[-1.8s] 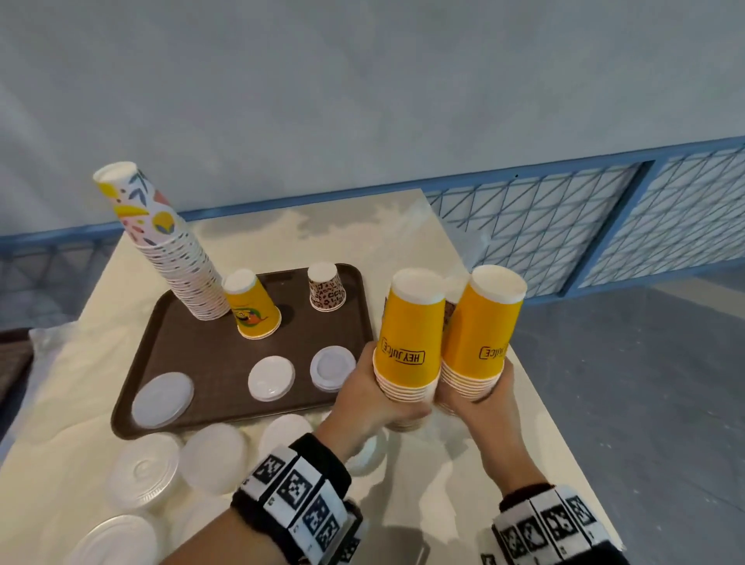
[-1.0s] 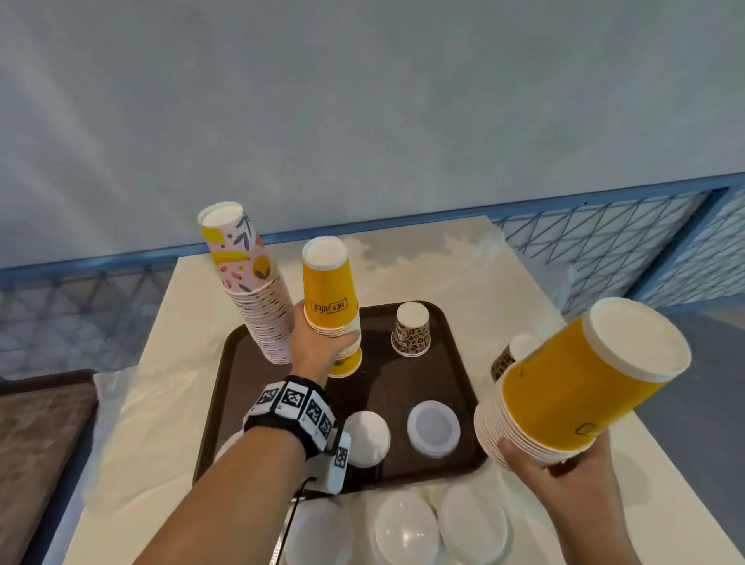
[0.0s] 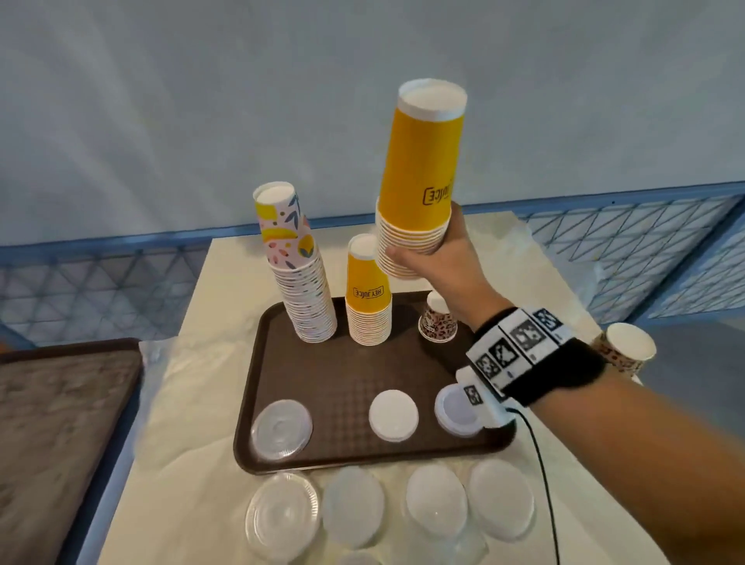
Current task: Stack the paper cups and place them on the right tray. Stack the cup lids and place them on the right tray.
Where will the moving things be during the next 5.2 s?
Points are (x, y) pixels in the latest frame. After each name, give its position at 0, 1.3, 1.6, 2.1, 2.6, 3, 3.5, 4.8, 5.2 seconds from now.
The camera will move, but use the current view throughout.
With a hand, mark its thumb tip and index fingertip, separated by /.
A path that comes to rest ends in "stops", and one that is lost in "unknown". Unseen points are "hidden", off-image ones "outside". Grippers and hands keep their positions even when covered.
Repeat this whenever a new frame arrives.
stack of leopard-print cups: hidden (544, 363) (544, 363) (539, 362) (462, 282) (432, 287) (433, 307) stops
stack of leopard-print cups: (620, 353) (620, 353) (620, 353) (599, 362) (611, 318) (592, 325) (523, 238) (441, 250) (441, 250)

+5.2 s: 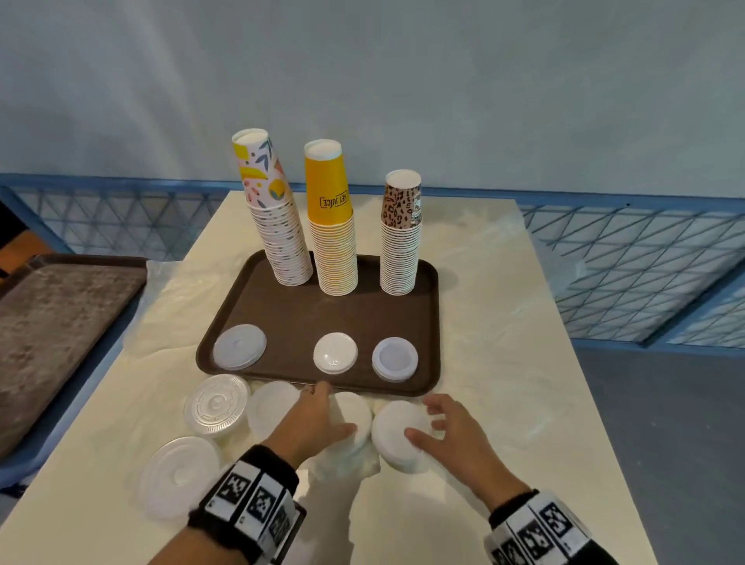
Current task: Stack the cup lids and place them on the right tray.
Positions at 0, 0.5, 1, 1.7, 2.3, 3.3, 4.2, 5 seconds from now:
stack of white lids: (348, 421) (349, 427) (336, 343) (325, 346) (324, 349) (318, 346) stops
stack of white lids: (404, 435) (399, 436) (416, 409) (367, 337) (326, 308) stops
stack of clear ribbed lids: (216, 403) (216, 403) (216, 403) (216, 403) (216, 403) (227, 404) (236, 404) (234, 407)
left hand: (357, 423)/(333, 387) (366, 441)/(336, 395) (347, 333)/(326, 320) (335, 337)/(313, 322) (319, 344)/(315, 331) (224, 397)/(191, 385) (229, 395)/(212, 401) (220, 397)/(206, 403)
right hand: (402, 430)/(420, 399) (387, 444)/(412, 402) (407, 408)/(430, 388) (362, 334)/(387, 318) (325, 295)/(345, 303) (275, 413)/(299, 387) (264, 411)/(296, 394) (241, 382)/(252, 386)

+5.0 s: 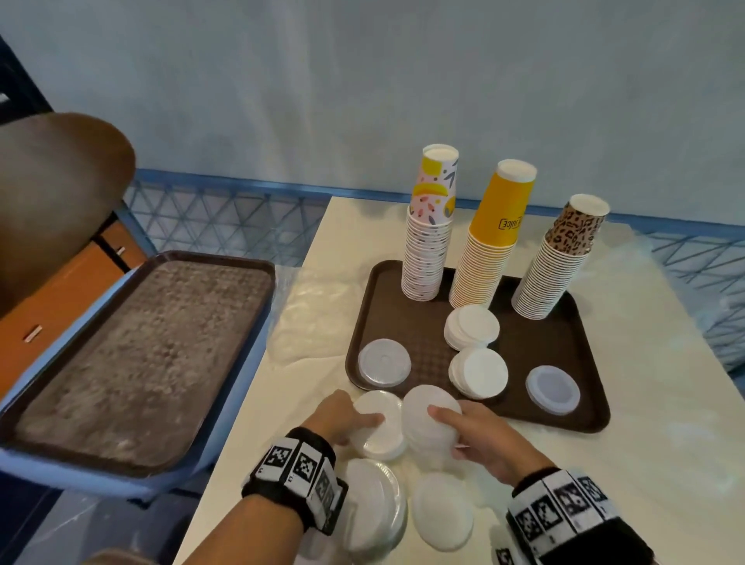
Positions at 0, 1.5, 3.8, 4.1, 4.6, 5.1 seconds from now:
stack of clear ribbed lids: (378, 424) (391, 330) (408, 311) stops
stack of small translucent lids: (431, 419) (457, 383) (532, 333) stops
stack of large clear lids: (370, 508) (370, 508) (370, 508) (379, 515) (381, 524) (383, 443)
stack of translucent lids: (442, 510) (442, 510) (442, 510) (445, 510) (445, 511) (501, 473)
left hand: (384, 416)/(359, 419) (389, 313)/(376, 318) unknown
right hand: (427, 406)/(427, 409) (465, 376)/(462, 374) unknown

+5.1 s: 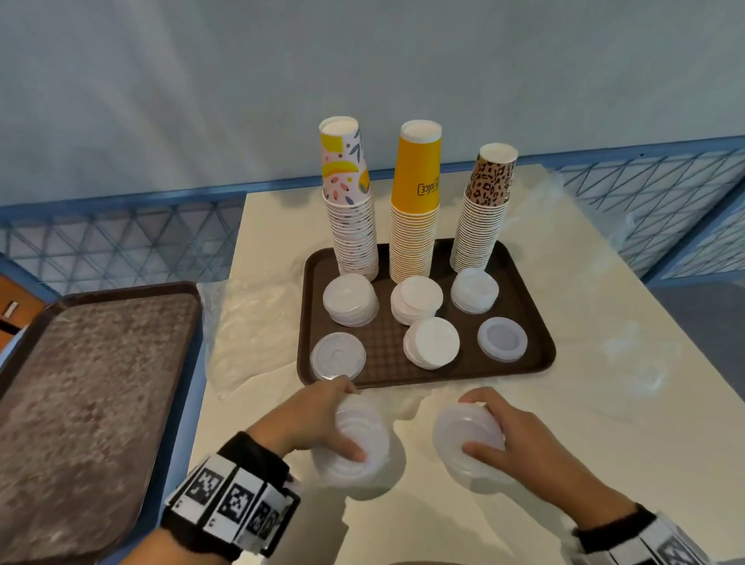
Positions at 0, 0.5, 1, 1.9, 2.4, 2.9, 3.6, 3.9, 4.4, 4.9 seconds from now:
stack of yellow paper cups: (411, 256) (411, 256) (411, 256) (411, 256) (411, 256) (411, 256) (416, 255) (418, 249) (368, 215) (290, 236)
stack of yellow paper cups: (417, 179) (417, 179) (417, 179) (417, 179) (417, 179) (417, 179) (412, 185) (416, 186) (377, 95) (279, 133)
stack of large clear lids: (352, 443) (304, 391) (333, 324) (351, 341) stops
stack of translucent lids: (468, 439) (494, 437) (469, 429) hidden hidden (499, 332) stops
left hand: (367, 457)/(361, 399) (316, 403)/(323, 358) (338, 311)/(331, 308) unknown
right hand: (454, 448)/(458, 407) (480, 445)/(480, 405) (457, 438)/(454, 396) unknown

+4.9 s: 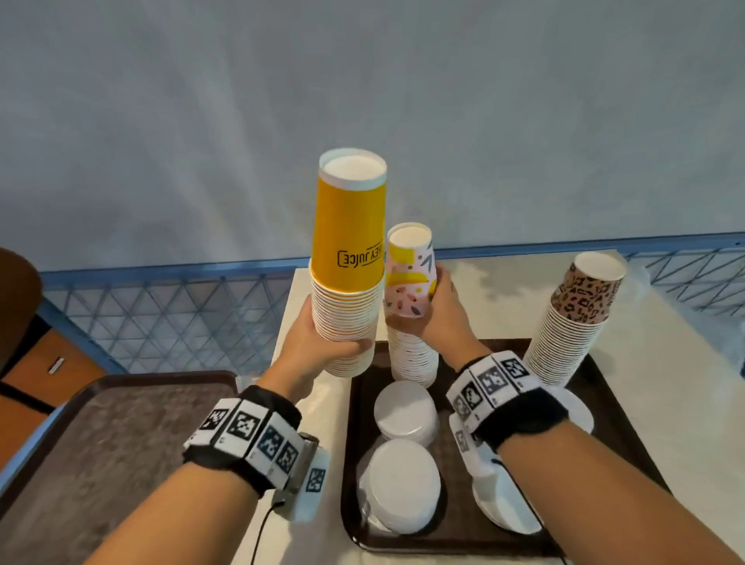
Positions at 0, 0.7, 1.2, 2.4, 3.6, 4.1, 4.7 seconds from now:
stack of yellow paper cups: (348, 350) (382, 360) stops
stack of yellow paper cups: (349, 242) (382, 284) stops
stack of colorful fruit-pattern cups: (411, 305) (482, 303) stops
stack of clear ribbed lids: (406, 412) (406, 412) (406, 412) (391, 414) stops
left hand: (375, 348)/(346, 296) (408, 358)/(373, 322) (417, 365)/(374, 331) (384, 412)/(374, 383) (374, 454)/(355, 420) (502, 473)/(496, 461) (492, 468)/(496, 481)
right hand: (378, 320)/(420, 269) (458, 313)/(494, 274) (465, 318)/(508, 269) (405, 428)/(422, 408) (411, 462)/(424, 423) (530, 488)/(526, 474) (508, 515)/(516, 487)

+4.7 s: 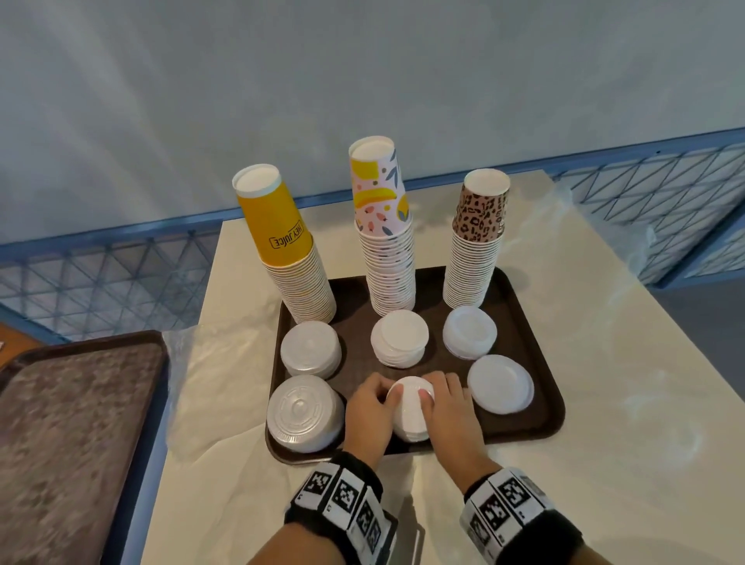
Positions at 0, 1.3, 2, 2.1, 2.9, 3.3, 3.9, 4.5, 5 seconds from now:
stack of leopard-print cups: (467, 283) (467, 283) (467, 283) (467, 283) (467, 283) (475, 285) (500, 275) stops
stack of leopard-print cups: (480, 218) (480, 218) (480, 218) (480, 218) (480, 218) (482, 220) (509, 210) stops
stack of small translucent lids: (469, 332) (469, 332) (469, 332) (469, 332) (474, 332) (494, 323) (506, 321) stops
stack of translucent lids: (501, 384) (501, 384) (501, 384) (501, 384) (501, 384) (501, 384) (524, 400) (541, 394) (530, 383)
left hand: (399, 384)/(401, 393) (389, 326)/(376, 313) (394, 374)/(399, 375) (393, 375)/(396, 374) (477, 322)/(436, 327) (491, 320)/(454, 319) (494, 361)/(460, 349) (509, 353)/(478, 342) (556, 420)/(565, 391)
right hand: (416, 421)/(422, 397) (408, 367)/(423, 322) (394, 425)/(416, 366) (396, 424)/(417, 364) (504, 338)/(507, 317) (461, 268)/(491, 215) (522, 337)/(539, 305) (529, 370)/(535, 341) (567, 316)/(553, 294)

